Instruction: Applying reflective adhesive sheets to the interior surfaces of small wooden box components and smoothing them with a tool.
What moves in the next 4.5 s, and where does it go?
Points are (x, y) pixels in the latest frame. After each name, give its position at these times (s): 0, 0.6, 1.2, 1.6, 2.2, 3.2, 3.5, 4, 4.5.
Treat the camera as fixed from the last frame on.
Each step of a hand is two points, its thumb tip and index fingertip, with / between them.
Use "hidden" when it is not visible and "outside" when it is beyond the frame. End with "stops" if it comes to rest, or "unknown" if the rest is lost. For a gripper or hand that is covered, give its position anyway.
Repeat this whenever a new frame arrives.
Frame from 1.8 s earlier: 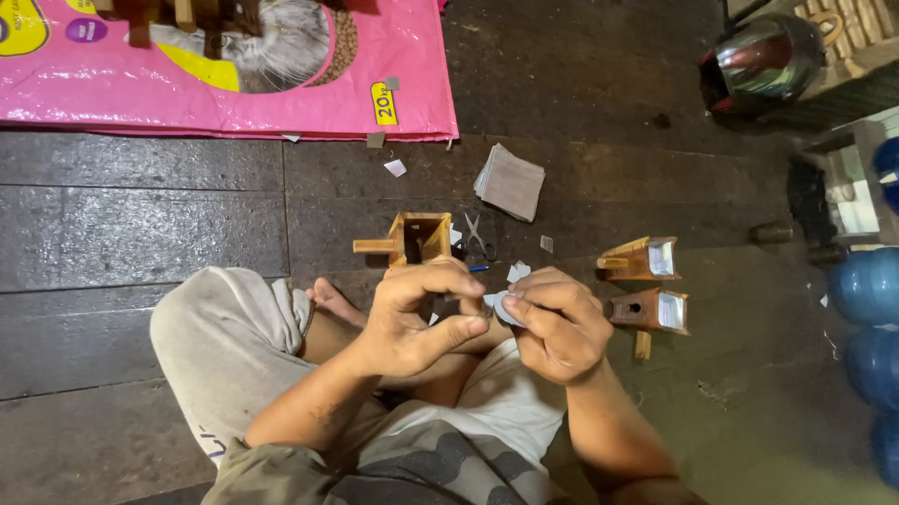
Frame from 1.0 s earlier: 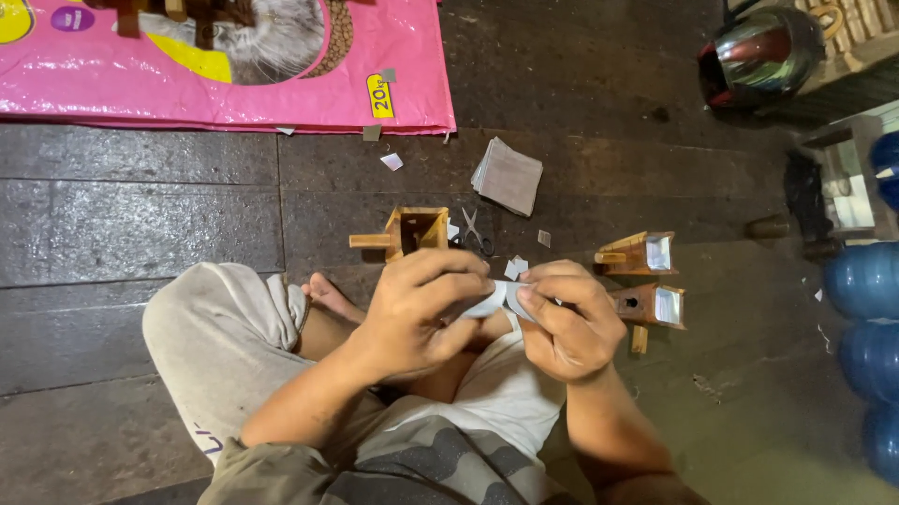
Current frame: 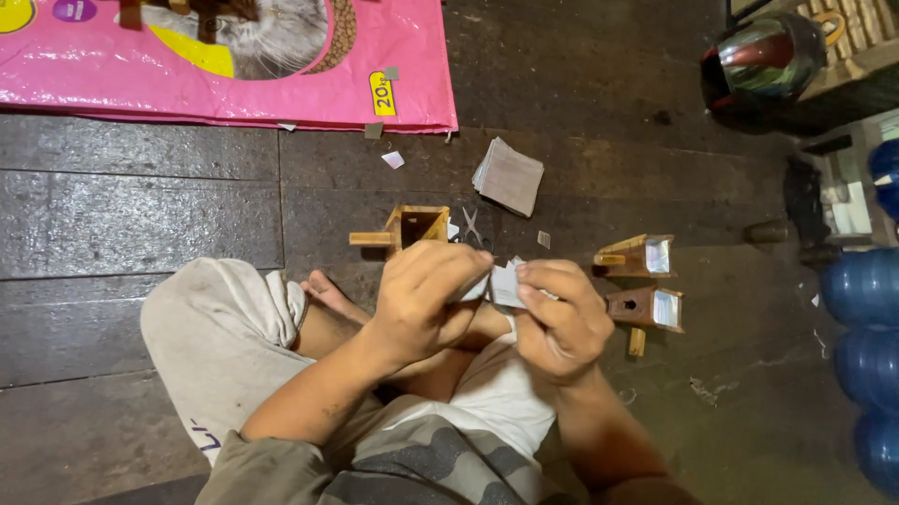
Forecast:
left hand: (478, 283)/(488, 268) (470, 267)/(477, 281) (475, 275)/(468, 297) (485, 285)/(475, 297) (486, 266)/(466, 280) (477, 290)/(498, 276) (472, 305)/(472, 262) (471, 312)/(466, 259) (470, 301)/(462, 243)
right hand: (512, 289)/(518, 297) (491, 303)/(508, 285) (506, 293)/(501, 292) (511, 307)/(512, 281) (580, 261)/(583, 242) (518, 309)/(509, 296) (518, 314)/(508, 301) (520, 311)/(506, 304) (516, 296)/(502, 294)

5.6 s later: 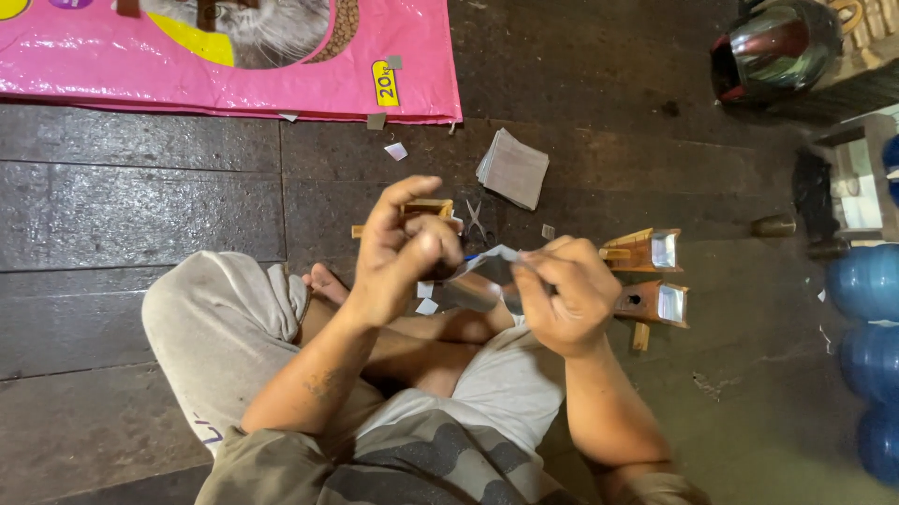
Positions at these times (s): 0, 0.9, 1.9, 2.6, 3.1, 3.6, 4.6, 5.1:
folded reflective foil liner: (482, 276) (493, 274) (494, 257) (496, 233) (496, 232) (494, 246) (489, 236) (480, 229)
left hand: (436, 243)/(437, 184) (473, 263)/(479, 272) (468, 243)/(457, 236) (469, 241)/(467, 245) (469, 239)/(477, 232) (463, 236)/(472, 210) (469, 241)/(457, 180) (446, 218)/(453, 184)
right hand: (522, 253)/(521, 262) (501, 298)/(501, 272) (535, 247)/(536, 247) (528, 237)/(530, 227) (526, 234)/(530, 217) (503, 241)/(536, 192) (525, 222)/(521, 211) (504, 227)/(504, 219)

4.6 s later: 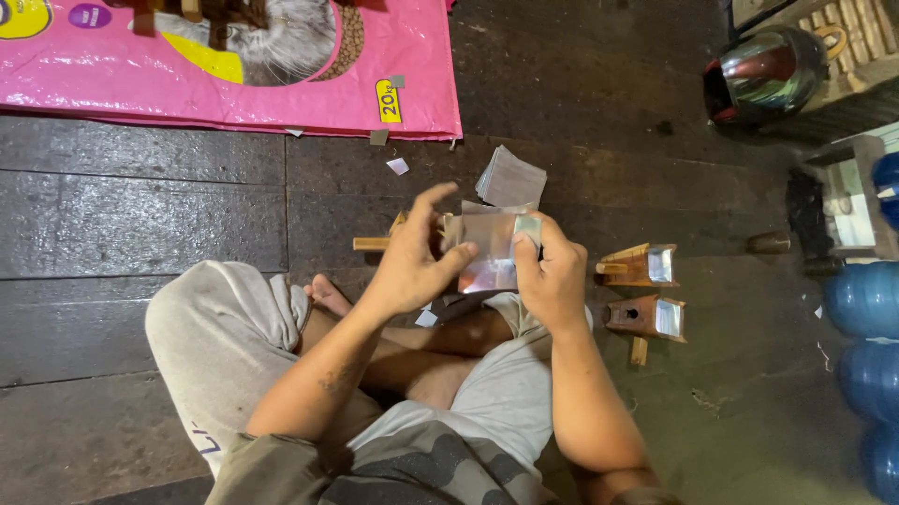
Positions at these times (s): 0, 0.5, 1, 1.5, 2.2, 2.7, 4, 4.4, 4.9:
folded reflective foil liner: (489, 247) (480, 241) (484, 236) (481, 251) (444, 245) (436, 242) stops
light wooden box with peg: (419, 231) (419, 231) (415, 237) (431, 235) (436, 243) (441, 246) (447, 241) stops
left hand: (469, 252)/(457, 193) (447, 229)/(454, 197) (458, 222)/(448, 188) (408, 229)/(400, 223) (414, 246)/(394, 234) (434, 272)/(434, 200) (435, 265)/(422, 209) (432, 271)/(434, 212) (432, 269)/(427, 214)
right hand: (524, 234)/(520, 223) (503, 239)/(503, 232) (509, 237)/(518, 227) (499, 260)/(510, 248) (468, 251)/(473, 235) (451, 250)/(457, 236) (445, 237)/(447, 231) (454, 241)/(455, 225) (448, 239)/(448, 224)

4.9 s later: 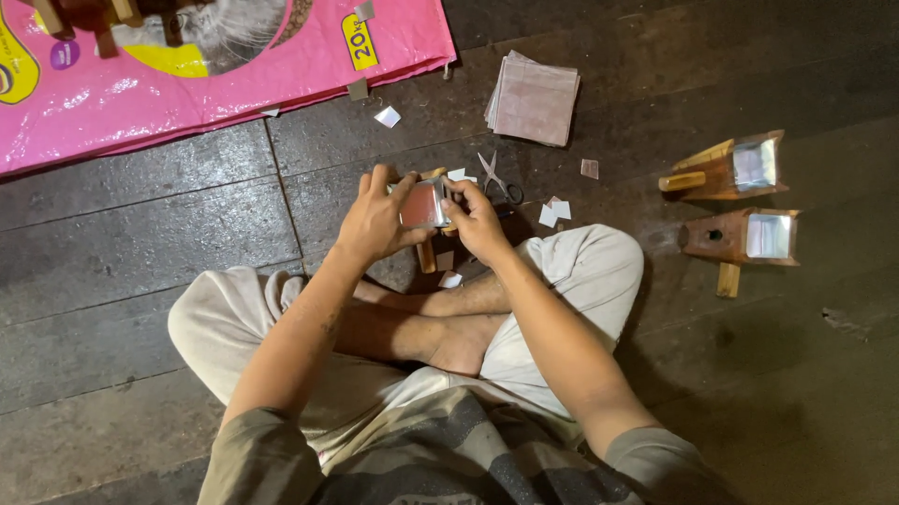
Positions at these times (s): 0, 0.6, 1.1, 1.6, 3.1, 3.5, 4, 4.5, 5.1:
folded reflective foil liner: (423, 203) (420, 204) (423, 206) (425, 207) (441, 220) (443, 220) (442, 222) (445, 227) (447, 228)
light wooden box with peg: (426, 209) (422, 210) (425, 211) (427, 211) (441, 223) (443, 223) (442, 225) stops
left hand: (429, 238)/(411, 178) (428, 234)/(406, 174) (437, 234)/(409, 176) (432, 238)/(412, 176) (430, 230)/(423, 204) (443, 188)/(440, 189) (444, 188)/(442, 186) (424, 212)/(420, 187) (430, 211)/(432, 188)
right hand: (442, 201)/(440, 182) (434, 203)/(434, 191) (439, 212)/(442, 191) (444, 214)/(442, 176) (465, 206)/(453, 194) (465, 206)/(458, 190) (463, 207)/(456, 194) (442, 202)/(443, 175) (436, 199)/(437, 197)

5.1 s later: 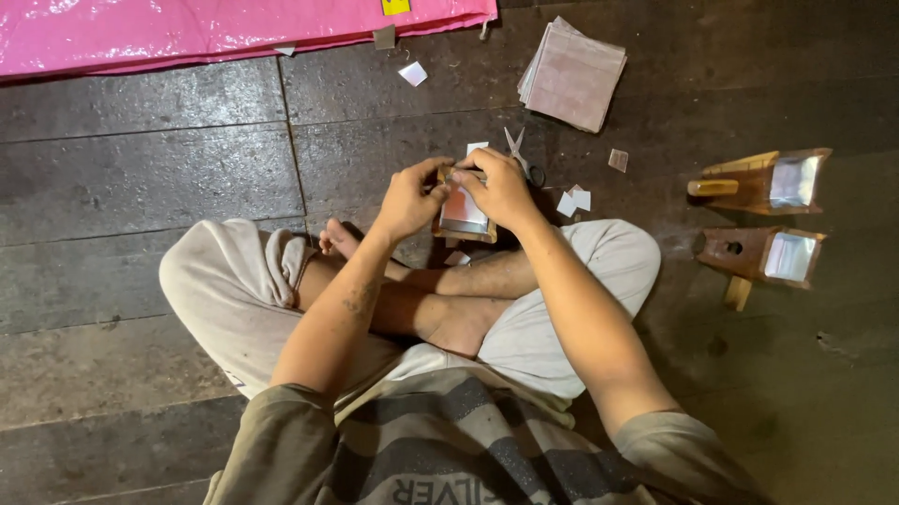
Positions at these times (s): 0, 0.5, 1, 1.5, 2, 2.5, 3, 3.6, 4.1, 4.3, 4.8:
folded reflective foil liner: (464, 206) (466, 206) (464, 206) (462, 220) (458, 231) (450, 238) (443, 216) (458, 213) (459, 214) (460, 212) (459, 219)
light wooden box with peg: (464, 208) (463, 207) (462, 207) (460, 220) (457, 230) (448, 226) (444, 212) (458, 211) stops
left hand: (448, 186)/(453, 160) (446, 186)/(447, 160) (449, 188)/(447, 165) (446, 200)/(445, 173) (447, 215)/(450, 185) (421, 228)/(392, 209) (431, 224)/(412, 190) (450, 215)/(420, 183) (462, 238)/(421, 187) (465, 241)/(422, 186) (459, 244)/(426, 192)
right hand: (457, 173)/(458, 170) (476, 214)/(492, 165) (484, 201)/(490, 171) (474, 218)/(493, 180) (477, 248)/(485, 191) (469, 251)/(484, 198) (456, 215)/(478, 195) (480, 217)/(497, 189) (461, 228)/(480, 203) (467, 225)/(481, 201) (469, 229)/(483, 201)

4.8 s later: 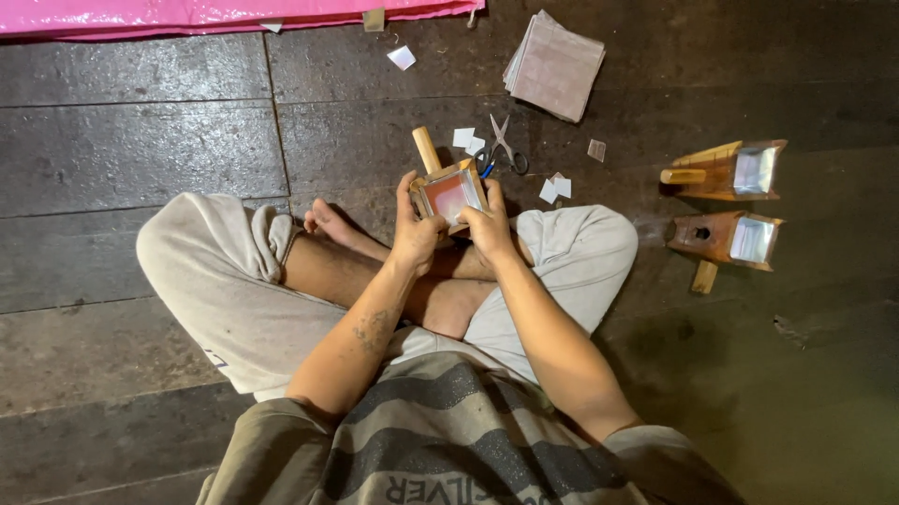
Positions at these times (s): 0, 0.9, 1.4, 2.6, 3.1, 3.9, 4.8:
folded reflective foil liner: (449, 196) (478, 240) (503, 242) (753, 66) (753, 82) (761, 74) (761, 74)
light wooden box with peg: (448, 194) (472, 210) (494, 213) (730, 69) (730, 84) stops
flat square reflective sheet: (556, 67) (556, 67) (556, 67) (556, 67) (556, 67) (560, 73) (557, 88)
left hand: (447, 224)/(415, 173) (479, 260)/(439, 164) (487, 263)/(449, 158) (454, 211)/(446, 173) (436, 143)/(426, 109) outside (301, 43)/(293, 22)
right hand: (456, 211)/(470, 185) (494, 227)/(506, 213) (522, 224)/(518, 209) (733, 88)/(721, 94) (747, 92)/(706, 100) (546, 100)/(588, 104) (575, 114)/(583, 122)

